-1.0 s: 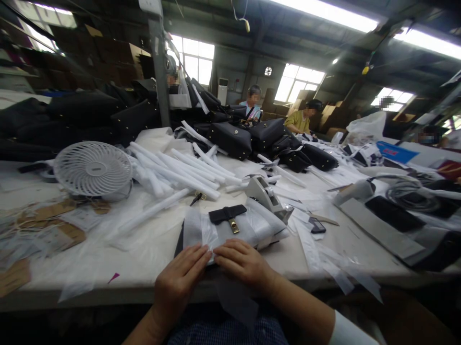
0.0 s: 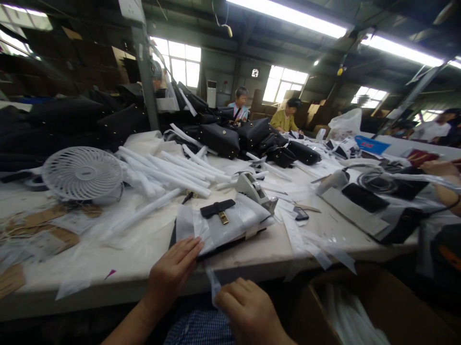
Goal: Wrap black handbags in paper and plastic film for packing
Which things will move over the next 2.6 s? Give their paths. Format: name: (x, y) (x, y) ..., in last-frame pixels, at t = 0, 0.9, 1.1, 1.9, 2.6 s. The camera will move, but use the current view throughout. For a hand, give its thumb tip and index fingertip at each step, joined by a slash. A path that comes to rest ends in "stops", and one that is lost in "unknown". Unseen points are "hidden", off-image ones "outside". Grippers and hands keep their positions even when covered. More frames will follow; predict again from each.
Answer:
translucent plastic film strip: (215, 286) (217, 292) (208, 297) (216, 276) (213, 276)
left hand: (193, 258)/(203, 245) (193, 248)/(200, 234) (194, 244)/(200, 230) (191, 255)/(200, 242) (189, 252)/(199, 245)
right hand: (224, 300)/(220, 305) (230, 322)/(224, 320) (215, 326)/(220, 332) (207, 253)/(205, 243) (207, 248)/(205, 246)

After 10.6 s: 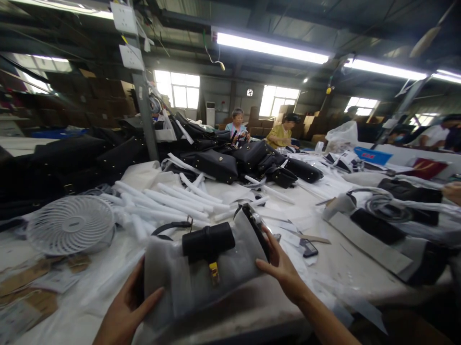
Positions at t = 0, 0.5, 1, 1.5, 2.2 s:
black handbag wrapped in white paper: (207, 271) (207, 270) (206, 248) (215, 269) (205, 266)
left hand: (160, 282)/(149, 260) (172, 277)/(169, 268) (166, 251)/(171, 252) (181, 312)/(174, 289) (165, 279)/(163, 253)
right hand: (258, 261)/(263, 229) (251, 261)/(253, 230) (252, 228)/(249, 218) (250, 245)/(242, 220) (258, 233)/(249, 227)

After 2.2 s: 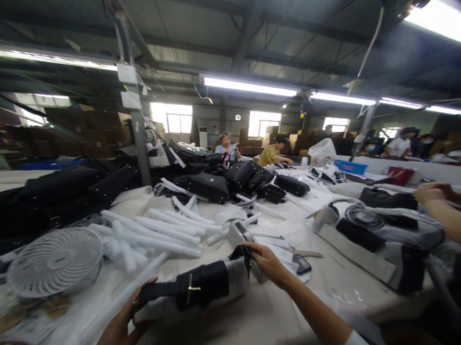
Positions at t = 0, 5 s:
left hand: (153, 312)/(152, 283) (169, 169)/(185, 175)
right hand: (246, 250)/(239, 246) (204, 122)/(201, 121)

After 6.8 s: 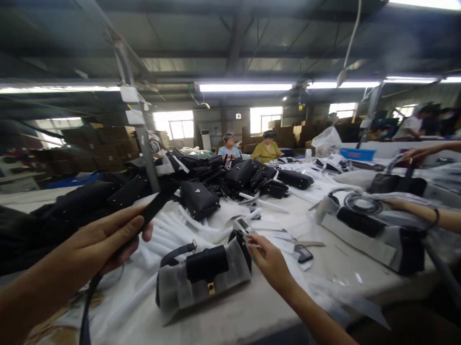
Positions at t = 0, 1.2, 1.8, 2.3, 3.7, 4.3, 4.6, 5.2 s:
black handbag wrapped in white paper: (204, 278) (232, 268) (234, 268) (235, 268) (238, 272) (234, 272) (230, 276) (221, 284)
black shoulder strap: hidden (235, 244) (234, 239) (236, 245) (244, 249) (243, 252) (242, 255) (250, 263)
right hand: (248, 246)/(243, 238) (251, 248)/(248, 240) (244, 257)/(243, 246) (245, 257)/(245, 247) (245, 258)/(246, 247) (251, 254)/(248, 253) (249, 257)/(251, 260) (282, 282)/(285, 282)

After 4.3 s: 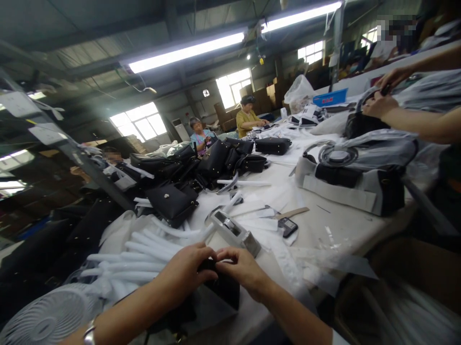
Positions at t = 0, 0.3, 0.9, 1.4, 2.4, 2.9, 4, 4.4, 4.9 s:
black handbag wrapped in white paper: (196, 299) (192, 305) (188, 314) (191, 315) (197, 303) (195, 300) (204, 298) (200, 301) (200, 301)
black shoulder strap: (207, 265) (208, 268) (222, 270) (237, 261) (211, 268) (206, 267) (208, 264) (206, 265) (204, 269)
left hand: (210, 273)/(217, 265) (210, 272)/(212, 265) (209, 275)/(210, 267) (218, 271)/(222, 266) (209, 267)/(205, 262) (209, 262)/(201, 266) (212, 271)/(209, 265) (206, 273)/(206, 266) (206, 276)/(207, 268)
right hand: (214, 267)/(214, 263) (216, 269)/(220, 270) (263, 275)/(267, 274) (275, 254)/(275, 257) (223, 271)/(218, 260) (218, 271)/(212, 261) (219, 272)/(218, 271) stops

